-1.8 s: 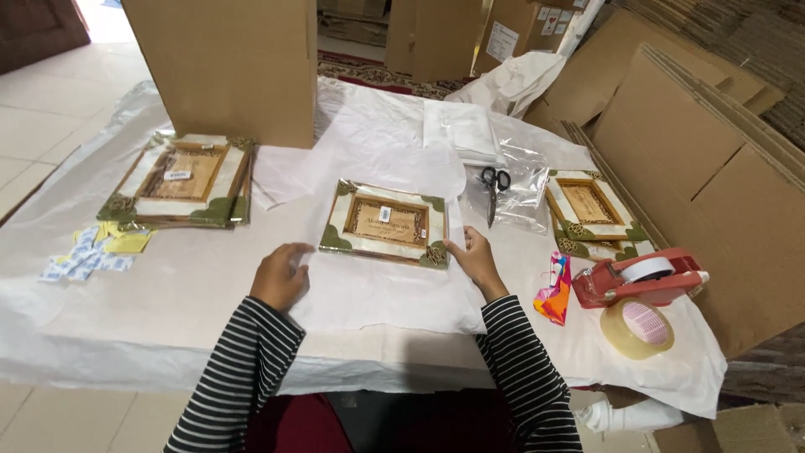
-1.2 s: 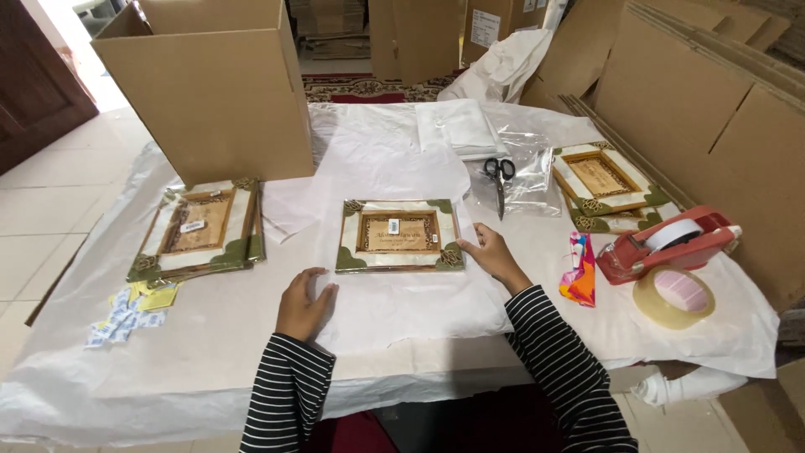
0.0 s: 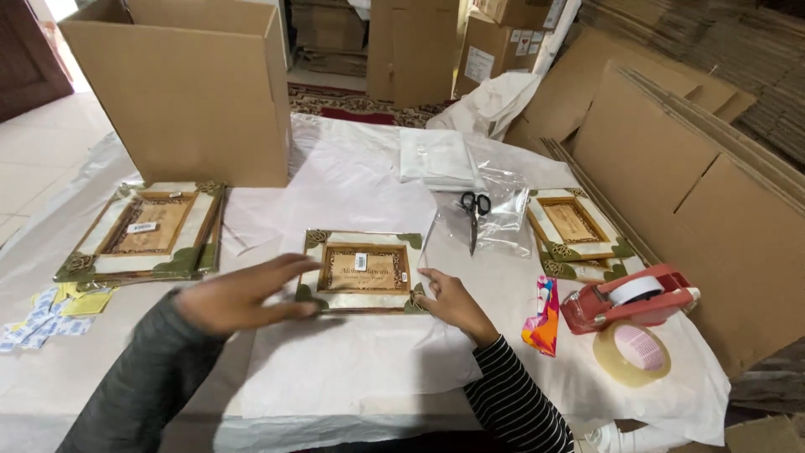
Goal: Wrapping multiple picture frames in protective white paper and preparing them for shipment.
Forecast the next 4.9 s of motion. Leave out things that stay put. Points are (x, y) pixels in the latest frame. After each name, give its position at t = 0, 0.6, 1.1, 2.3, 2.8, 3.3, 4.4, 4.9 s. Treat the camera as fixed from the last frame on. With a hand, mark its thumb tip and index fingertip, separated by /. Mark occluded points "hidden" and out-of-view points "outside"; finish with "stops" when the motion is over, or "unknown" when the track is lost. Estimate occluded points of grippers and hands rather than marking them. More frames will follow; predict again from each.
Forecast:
left hand: (308, 312)/(322, 266) (433, 227)/(430, 218) (415, 213)/(413, 191) (416, 215)/(412, 193) (415, 213)/(411, 190) (416, 211)/(409, 192) (446, 281)/(437, 246) (437, 306)/(433, 264)
right hand: (414, 295)/(418, 269) (435, 338)/(413, 296) (438, 345)/(417, 309) (422, 385)/(429, 349) (437, 384)/(427, 356) (436, 377)/(428, 353) (433, 381)/(428, 355) (420, 397)/(432, 369)

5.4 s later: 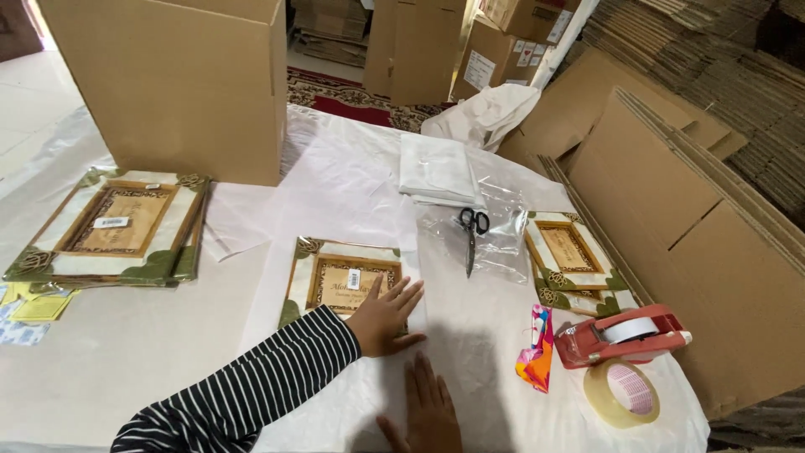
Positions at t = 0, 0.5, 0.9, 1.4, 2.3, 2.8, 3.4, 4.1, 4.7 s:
left hand: (426, 339)/(423, 289) (429, 338)/(425, 293) (406, 338)/(408, 294) (299, 266)/(282, 240) (300, 254)/(303, 229) (334, 256)/(312, 222) (319, 213)/(321, 204) (354, 211)/(336, 188) (297, 271)/(288, 225)

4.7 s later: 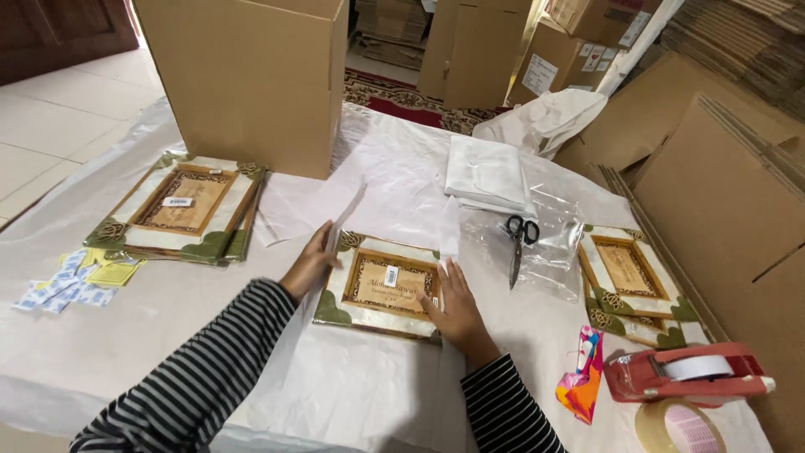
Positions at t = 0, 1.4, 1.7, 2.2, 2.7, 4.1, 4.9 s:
left hand: (337, 271)/(331, 224) (402, 222)/(387, 199) (372, 196)/(363, 185) (337, 280)/(327, 249) (325, 275)/(323, 268) (290, 273)/(297, 245) (369, 248)/(356, 229)

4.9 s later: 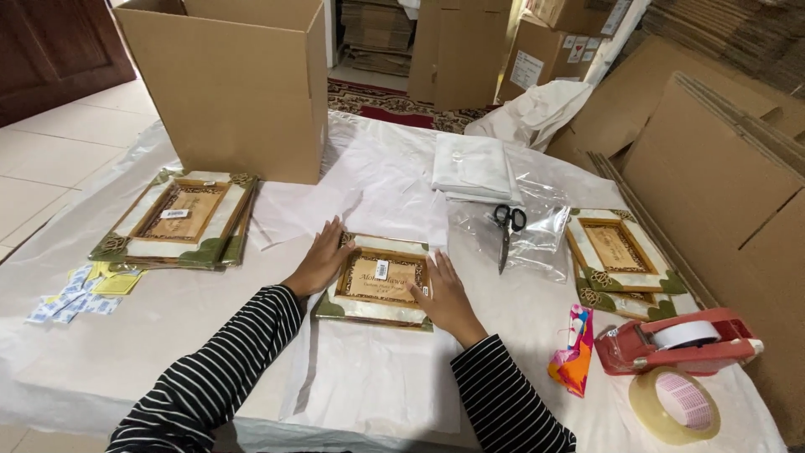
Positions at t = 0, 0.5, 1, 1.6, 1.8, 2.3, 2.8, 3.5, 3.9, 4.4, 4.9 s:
left hand: (355, 239)/(344, 224) (378, 268)/(366, 234) (333, 253)/(343, 222) (334, 255)/(324, 251) (328, 255)/(320, 262) (333, 253)/(330, 261) (335, 264)/(337, 245) (371, 262)/(352, 236) (377, 286)/(354, 256) (361, 314)/(341, 284) (299, 319)/(312, 315)
right hand: (408, 285)/(428, 259) (404, 287)/(427, 258) (403, 279)/(427, 252) (404, 281)/(426, 252) (403, 283)/(425, 252) (402, 284)/(425, 254) (401, 282)/(425, 254) (400, 284)/(424, 255) (400, 285)/(422, 259) (409, 303)/(424, 277) (446, 336)/(444, 334)

